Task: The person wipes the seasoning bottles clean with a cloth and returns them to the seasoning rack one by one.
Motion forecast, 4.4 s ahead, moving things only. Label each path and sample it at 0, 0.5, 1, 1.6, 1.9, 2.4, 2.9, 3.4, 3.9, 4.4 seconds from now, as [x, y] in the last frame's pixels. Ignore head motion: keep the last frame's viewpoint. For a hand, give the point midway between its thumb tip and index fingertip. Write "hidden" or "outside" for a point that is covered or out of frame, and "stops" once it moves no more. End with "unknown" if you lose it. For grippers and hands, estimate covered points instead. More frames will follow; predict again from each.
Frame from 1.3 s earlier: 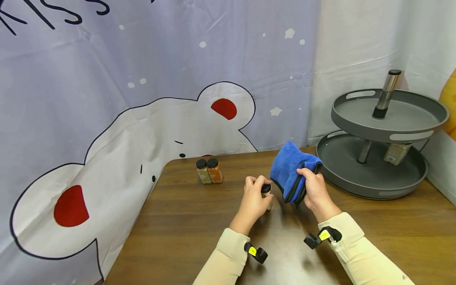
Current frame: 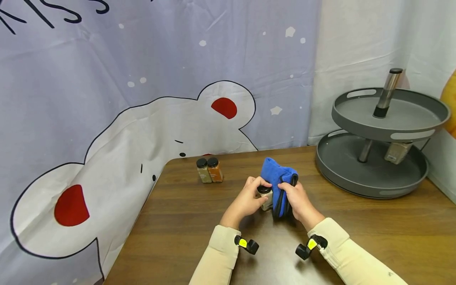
blue cloth with black trim: [279, 182] [279, 182] [280, 177] [280, 177] [279, 182] [279, 178] [280, 176] [279, 184] [287, 175] [292, 170]
right hand: [277, 182] [277, 182] [277, 178] [278, 178] [277, 182] [278, 180] [278, 178] [277, 185] [287, 174] [295, 168]

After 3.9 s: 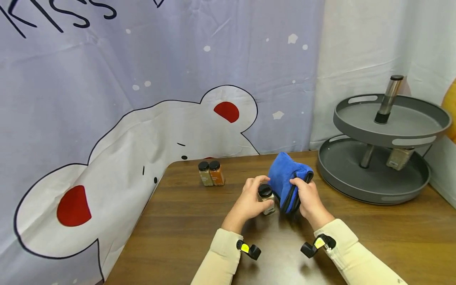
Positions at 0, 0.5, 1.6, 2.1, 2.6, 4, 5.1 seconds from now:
blue cloth with black trim: [289, 179] [294, 174] [295, 175] [293, 174] [283, 180] [280, 181] [300, 170]
left hand: [271, 189] [273, 188] [272, 193] [270, 194] [267, 189] [265, 191] [266, 197]
right hand: [289, 178] [296, 172] [297, 173] [296, 171] [283, 180] [278, 184] [302, 165]

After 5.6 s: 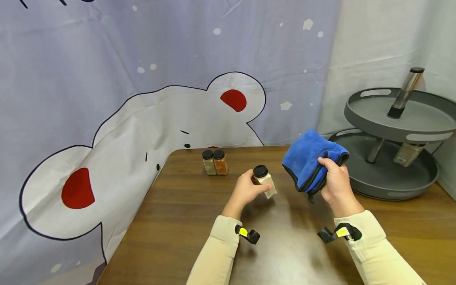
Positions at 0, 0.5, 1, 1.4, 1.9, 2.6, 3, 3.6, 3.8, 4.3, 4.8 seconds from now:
blue cloth with black trim: [312, 161] [311, 154] [287, 174] [291, 171] [287, 181] [276, 203] [272, 208] [272, 205] [272, 204] [298, 169] [281, 193]
black-lidded jar of white seasoning: [264, 182] [256, 163] [256, 162] [259, 161] [261, 164] [262, 180] [260, 183] [263, 177] [264, 175] [267, 184] [263, 210]
left hand: [266, 180] [256, 160] [259, 157] [263, 160] [264, 163] [264, 183] [262, 184] [265, 178] [265, 180] [266, 186] [270, 196]
right hand: [316, 153] [312, 152] [284, 177] [287, 174] [287, 172] [277, 185] [270, 192] [272, 187] [272, 186] [296, 161] [280, 200]

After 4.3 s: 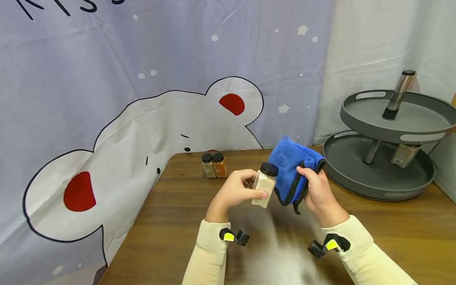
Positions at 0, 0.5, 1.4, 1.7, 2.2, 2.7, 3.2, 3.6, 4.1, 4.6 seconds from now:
blue cloth with black trim: [294, 169] [276, 192] [281, 185] [296, 188] [297, 178] [286, 198] [287, 210] [293, 212] stops
black-lidded jar of white seasoning: [264, 185] [261, 210] [269, 198] [267, 204] [251, 176] [250, 173] [254, 173] [260, 175] [264, 179] [270, 183]
left hand: [264, 187] [267, 197] [273, 197] [267, 202] [252, 179] [251, 175] [255, 175] [261, 177] [265, 181] [270, 183]
right hand: [292, 162] [275, 200] [278, 185] [293, 180] [291, 166] [279, 204] [269, 207] [268, 163] [262, 167] [266, 169]

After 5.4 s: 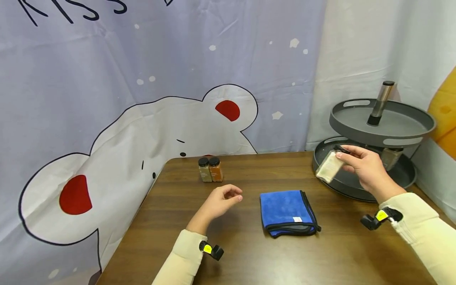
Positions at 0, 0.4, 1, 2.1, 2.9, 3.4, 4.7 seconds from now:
black-lidded jar of white seasoning: [332, 165] [367, 170] [385, 172] stops
black-lidded jar of green seasoning: [205, 169] [205, 169] [205, 169] [205, 169] [205, 169] [205, 169] [204, 180]
left hand: [242, 194] [222, 191] [210, 194] [201, 191] [197, 162] [205, 161] [206, 174]
right hand: [336, 150] [372, 157] [390, 160] [394, 158] [315, 175] [306, 185] [297, 198]

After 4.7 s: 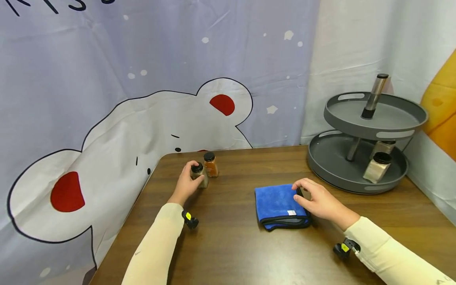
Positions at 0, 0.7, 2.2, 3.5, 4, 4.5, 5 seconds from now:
blue cloth with black trim: [281, 206] [278, 204] [274, 179] [271, 181] [270, 186] [270, 185] [270, 180]
black-lidded jar of green seasoning: [199, 176] [231, 191] [253, 192] stops
left hand: [201, 169] [234, 185] [254, 187] stops
right hand: [291, 192] [278, 207] [272, 176] [267, 179] [266, 183] [266, 184] [267, 181]

